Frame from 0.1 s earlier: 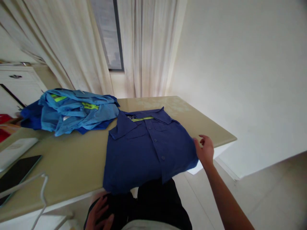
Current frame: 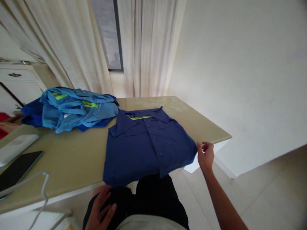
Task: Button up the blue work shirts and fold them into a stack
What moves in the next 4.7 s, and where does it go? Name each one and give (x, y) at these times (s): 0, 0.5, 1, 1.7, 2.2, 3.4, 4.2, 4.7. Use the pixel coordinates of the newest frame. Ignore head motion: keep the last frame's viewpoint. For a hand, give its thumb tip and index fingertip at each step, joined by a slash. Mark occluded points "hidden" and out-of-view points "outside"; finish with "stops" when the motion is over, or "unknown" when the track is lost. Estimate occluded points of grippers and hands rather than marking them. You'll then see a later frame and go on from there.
navy blue work shirt: (145, 146) (147, 149) (149, 144) (144, 130) (144, 148) (139, 149) (162, 98) (180, 102)
left hand: (115, 196)/(110, 184) (123, 197)/(125, 196) (94, 156)/(102, 158) (110, 144)/(106, 146) (98, 163)/(94, 162) (124, 130)/(123, 127) (138, 87)/(136, 87) (139, 109)/(139, 107)
right hand: (196, 140)/(199, 140) (193, 155)/(191, 159) (220, 133)/(208, 142) (182, 129)/(184, 127) (190, 147)/(189, 143) (165, 127)/(158, 119) (184, 92)/(183, 89) (181, 115)/(183, 113)

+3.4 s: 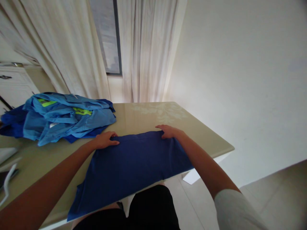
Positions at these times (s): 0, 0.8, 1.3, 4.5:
navy blue work shirt: (134, 164) (160, 109) (180, 111) (178, 109)
light blue work shirt: (67, 115) (67, 115) (67, 115) (131, 120)
left hand: (119, 142)/(118, 137) (135, 95)/(134, 94) (136, 118)/(136, 115) unknown
right hand: (164, 138)/(156, 128) (184, 101)/(183, 98) (181, 125)/(183, 122) (173, 111)/(174, 107)

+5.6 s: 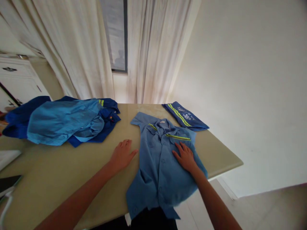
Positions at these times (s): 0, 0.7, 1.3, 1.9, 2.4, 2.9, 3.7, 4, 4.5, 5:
light blue work shirt: (163, 160) (163, 159) (143, 145) (147, 130) (149, 133) (147, 131) (152, 131) (144, 146) (145, 156) (144, 154)
left hand: (137, 151)/(135, 147) (141, 130)/(139, 131) (121, 130)/(120, 122) (142, 145)/(140, 132) (141, 136)/(143, 135) (144, 140)/(146, 138) (138, 124)/(142, 118) (121, 155)/(123, 152) (98, 205)/(106, 190) (135, 135)/(133, 128)
right hand: (176, 148)/(177, 142) (185, 137)/(187, 134) (157, 127)/(158, 121) (172, 141)/(170, 145) (181, 139)/(180, 142) (168, 145)/(167, 149) (181, 150)/(175, 145) (182, 166)/(177, 159) (195, 185)/(189, 172) (152, 144)/(153, 135)

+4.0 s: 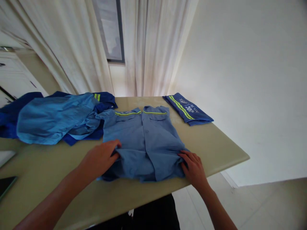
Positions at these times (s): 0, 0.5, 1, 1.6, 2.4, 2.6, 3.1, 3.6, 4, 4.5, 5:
light blue work shirt: (143, 142) (144, 153) (144, 149) (144, 142) (143, 145) (142, 145) (143, 145) stops
left hand: (118, 153)/(120, 149) (96, 203)/(105, 187) (134, 130)/(132, 122) (144, 143)/(144, 143) (142, 145)/(141, 146) (142, 144)/(141, 145) (142, 144)/(141, 145) (143, 142)/(143, 144) (144, 142)/(144, 141) (144, 143)/(145, 144) (144, 143)/(146, 141)
right hand: (183, 162)/(178, 154) (197, 182)/(192, 168) (152, 139)/(153, 129) (150, 131)/(152, 129) (147, 140)/(146, 139) (145, 142)/(144, 141) (146, 139)/(147, 139) (149, 138)/(149, 139) (149, 138)/(147, 137) (148, 140)/(147, 141) (150, 139)/(149, 139)

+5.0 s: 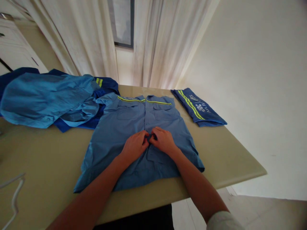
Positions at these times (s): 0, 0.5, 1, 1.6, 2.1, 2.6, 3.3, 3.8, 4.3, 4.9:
left hand: (145, 140)/(148, 137) (147, 136)/(148, 136) (148, 137)/(147, 139) (145, 136)/(149, 136) (144, 136)/(149, 136) (145, 134)/(149, 133) (146, 136)/(148, 137) (144, 136)/(148, 137) (144, 135)/(148, 137) (129, 150)/(131, 139)
right hand: (152, 136)/(151, 136) (152, 135)/(150, 135) (152, 136)/(150, 137) (151, 138)/(153, 139) (150, 138)/(150, 139) (151, 136)/(151, 137) (152, 136)/(152, 137) (149, 138)/(151, 140) (150, 136)/(152, 138) (157, 148)/(160, 151)

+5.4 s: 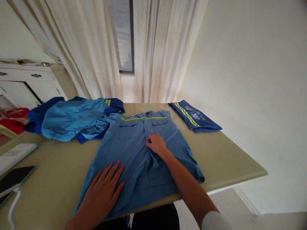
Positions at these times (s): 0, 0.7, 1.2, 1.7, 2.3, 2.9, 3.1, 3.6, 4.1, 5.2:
left hand: (121, 182)/(124, 166) (147, 137)/(149, 138) (148, 136)/(148, 139) (148, 136)/(147, 140) (150, 138)/(147, 140) (149, 139)/(148, 141) (149, 139)/(147, 142) (148, 138)/(146, 141) (148, 139)/(148, 141) (148, 138)/(149, 139)
right hand: (148, 141)/(148, 141) (149, 138)/(149, 139) (149, 137)/(151, 139) (151, 135)/(152, 136) (150, 134)/(152, 135) (152, 138)/(149, 137) (151, 138)/(150, 138) (150, 138)/(150, 138) (151, 137)/(150, 137) (151, 138)/(148, 136)

